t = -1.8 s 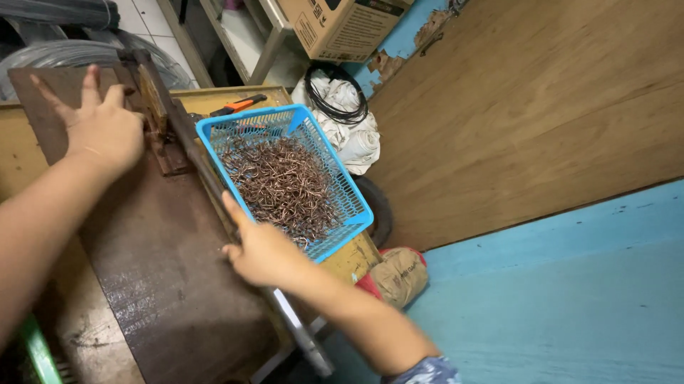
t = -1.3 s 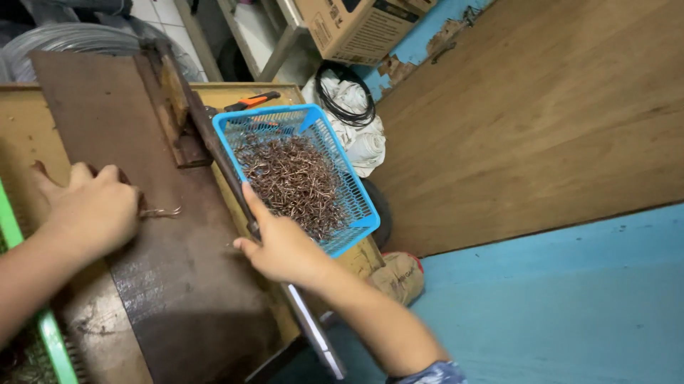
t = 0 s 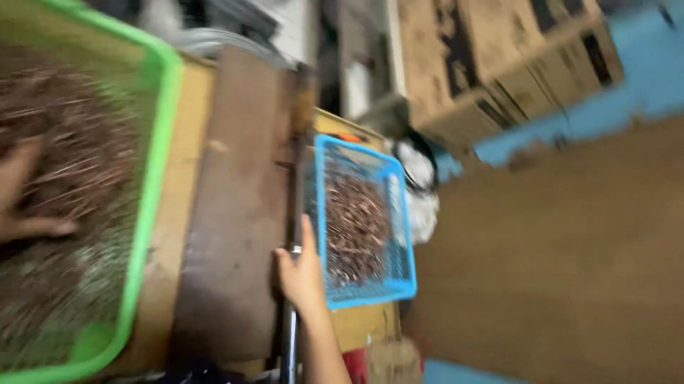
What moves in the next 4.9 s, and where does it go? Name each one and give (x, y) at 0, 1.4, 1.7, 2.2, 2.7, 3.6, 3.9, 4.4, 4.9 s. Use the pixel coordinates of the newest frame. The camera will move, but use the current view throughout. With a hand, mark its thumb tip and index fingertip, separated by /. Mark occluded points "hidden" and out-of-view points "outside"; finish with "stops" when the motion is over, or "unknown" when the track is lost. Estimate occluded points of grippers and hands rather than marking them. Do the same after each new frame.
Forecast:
long metal press lever: (296, 235) (314, 230) (312, 228) (312, 227) (310, 227) (329, 211) (333, 200) (337, 197) (337, 193)
looped copper wire piece: hidden hidden hidden hidden outside (249, 134) (278, 114) (277, 116) (293, 122)
left hand: (80, 234)/(46, 138) outside/(29, 125) (92, 164)/(81, 152) (59, 148)/(62, 136) outside (251, 127)/(257, 127) (257, 114)/(263, 113) (253, 110)/(258, 112) (276, 119)/(281, 120)
right hand: (280, 255)/(305, 218) (300, 255)/(320, 218) (297, 255)/(318, 218) (298, 254)/(319, 218) (297, 254)/(317, 218) (315, 234)/(333, 189) (324, 228)/(340, 186) (329, 219)/(343, 180) (327, 221)/(342, 183)

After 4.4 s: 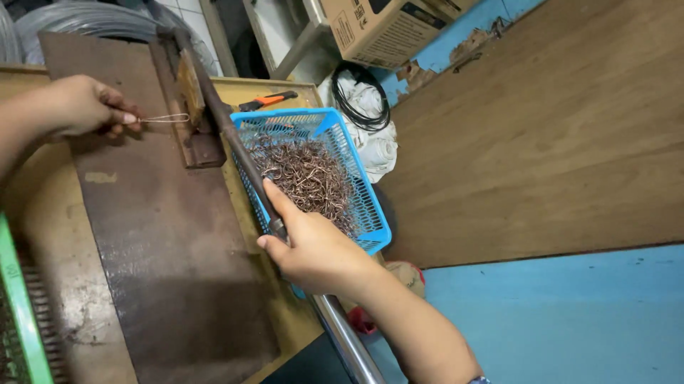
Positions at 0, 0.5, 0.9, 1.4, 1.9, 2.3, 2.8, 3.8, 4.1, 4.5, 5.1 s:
long metal press lever: (268, 208) (266, 204) (256, 223) (250, 227) (252, 229) (251, 228) (245, 221) (242, 226) (243, 228) (252, 235) (270, 232)
looped copper wire piece: (161, 118) (187, 117) (202, 113) (203, 112) (211, 117) (211, 117) (211, 117) hidden hidden hidden hidden
left hand: (127, 121)/(135, 119) (164, 120)/(172, 118) (170, 112)/(169, 107) (172, 110)/(171, 104) (288, 192)/(296, 153) (298, 209)/(291, 175) (294, 210)/(297, 179) (290, 216)/(301, 180) (288, 214)/(294, 178) (192, 151)/(170, 129) (173, 129)/(181, 127)
right hand: (269, 241)/(268, 183) (267, 245)/(269, 187) (258, 265)/(262, 206) (252, 264)/(257, 211) (251, 264)/(262, 232) (238, 269)/(251, 242) (245, 261)/(257, 241) (249, 262)/(255, 251) (246, 261)/(254, 248) (250, 261)/(263, 213) (260, 255)/(270, 187)

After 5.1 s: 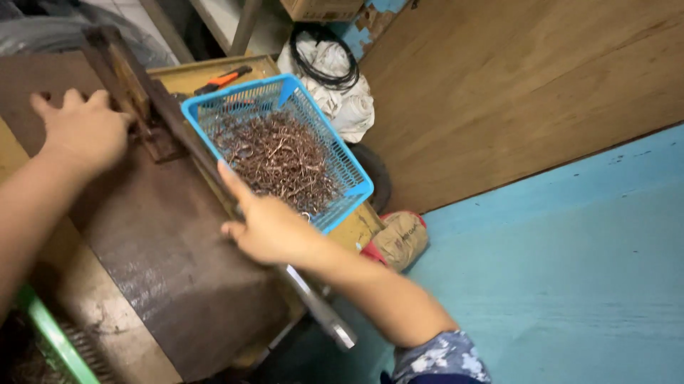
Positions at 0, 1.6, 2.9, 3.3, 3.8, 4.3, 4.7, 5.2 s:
long metal press lever: (231, 204) (220, 219) (227, 213) (227, 215) (230, 212) (233, 216) (226, 213) (226, 217)
left hand: (119, 131)/(128, 127) (7, 331)/outside (24, 380)/outside outside outside outside outside outside
right hand: (226, 227)/(220, 162) (227, 249)/(222, 198) (235, 238)/(230, 192) stops

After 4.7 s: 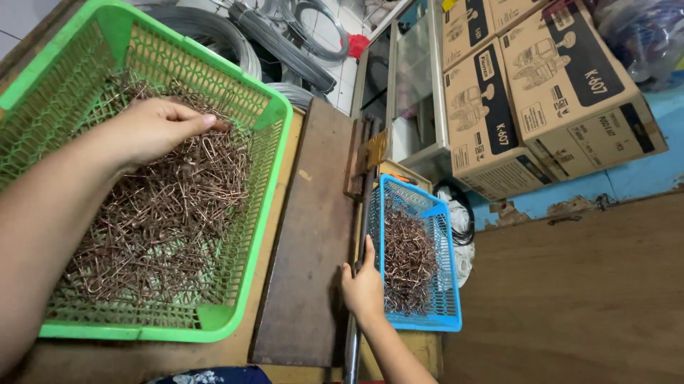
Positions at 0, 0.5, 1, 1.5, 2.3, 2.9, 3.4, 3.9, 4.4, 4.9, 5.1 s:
long metal press lever: (360, 247) (358, 249) (356, 249) (385, 241) (387, 230) (381, 230) (367, 235) (362, 239) (359, 245) (355, 241) (355, 240)
looped copper wire piece: (222, 126) (239, 137) (248, 165) (332, 153) (356, 154) (374, 160) (374, 160) (401, 161) stops
left hand: (212, 122)/(224, 128) (212, 139)/(225, 130) (233, 173)/(239, 164) (317, 155)/(317, 143) (338, 150)/(337, 148) (350, 155)/(347, 153) (350, 156)/(348, 153) (399, 203)/(408, 184) (406, 246)/(407, 227) (403, 253)/(406, 232) (402, 251)/(407, 232)
right hand: (348, 269)/(373, 238) (346, 270)/(372, 240) (344, 271)/(369, 239) (373, 255)/(389, 224) (380, 247)/(395, 218) (372, 250)/(390, 220) (357, 255)/(375, 225) (353, 254)/(368, 235) (352, 257)/(360, 251) (347, 259)/(353, 261) (343, 263)/(346, 270)

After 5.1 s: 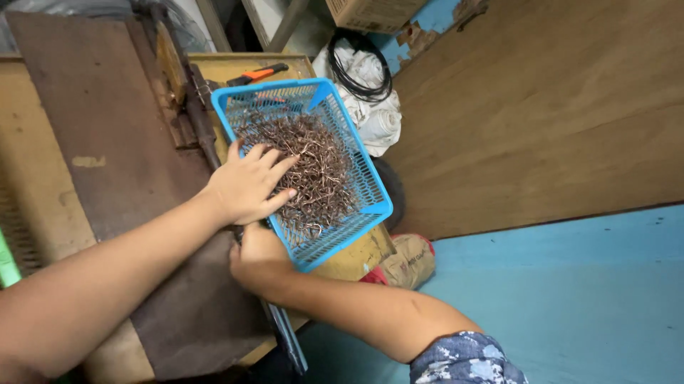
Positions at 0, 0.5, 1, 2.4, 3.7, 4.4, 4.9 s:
long metal press lever: (232, 211) (233, 212) (231, 217) (233, 218) (240, 217) (244, 221) (248, 224)
left hand: (292, 193)/(291, 161) (289, 195)/(290, 157) (181, 114)/(151, 92) (160, 140)/(173, 108) outside outside outside
right hand: (234, 244)/(245, 245) (234, 245)/(244, 242) (230, 247)/(238, 196) (234, 247)/(241, 198) (240, 247)/(242, 199) (244, 250)/(246, 202) (248, 250)/(250, 203)

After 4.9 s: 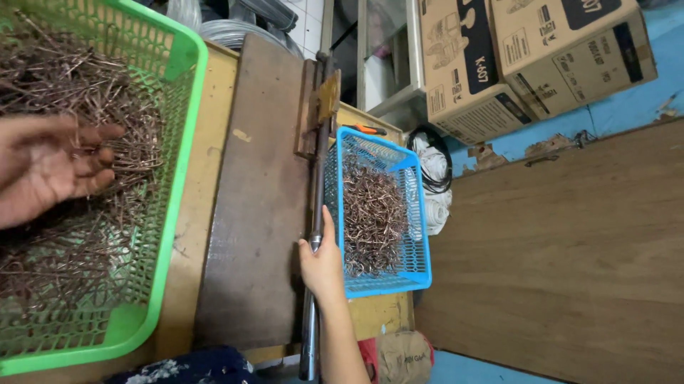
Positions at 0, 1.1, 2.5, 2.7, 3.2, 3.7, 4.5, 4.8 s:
long metal press lever: (316, 224) (347, 198) (342, 200) (330, 204) (323, 206) (316, 206) (311, 204) (309, 209)
looped copper wire piece: hidden (308, 104) (331, 108) (333, 107) (344, 106) stops
left hand: (72, 119)/(106, 118) (280, 97)/(281, 102) (295, 104)/(297, 103) (298, 102)/(299, 102) (306, 87)/(285, 82) (369, 214)/(372, 187) (362, 214)/(372, 189) (358, 215)/(370, 192)
right hand: (305, 245)/(327, 208) (338, 222)/(356, 182) (332, 224)/(349, 186) (320, 229)/(338, 191) (313, 229)/(332, 193) (299, 226)/(312, 225) (297, 225)/(307, 235) (295, 229)/(303, 240)

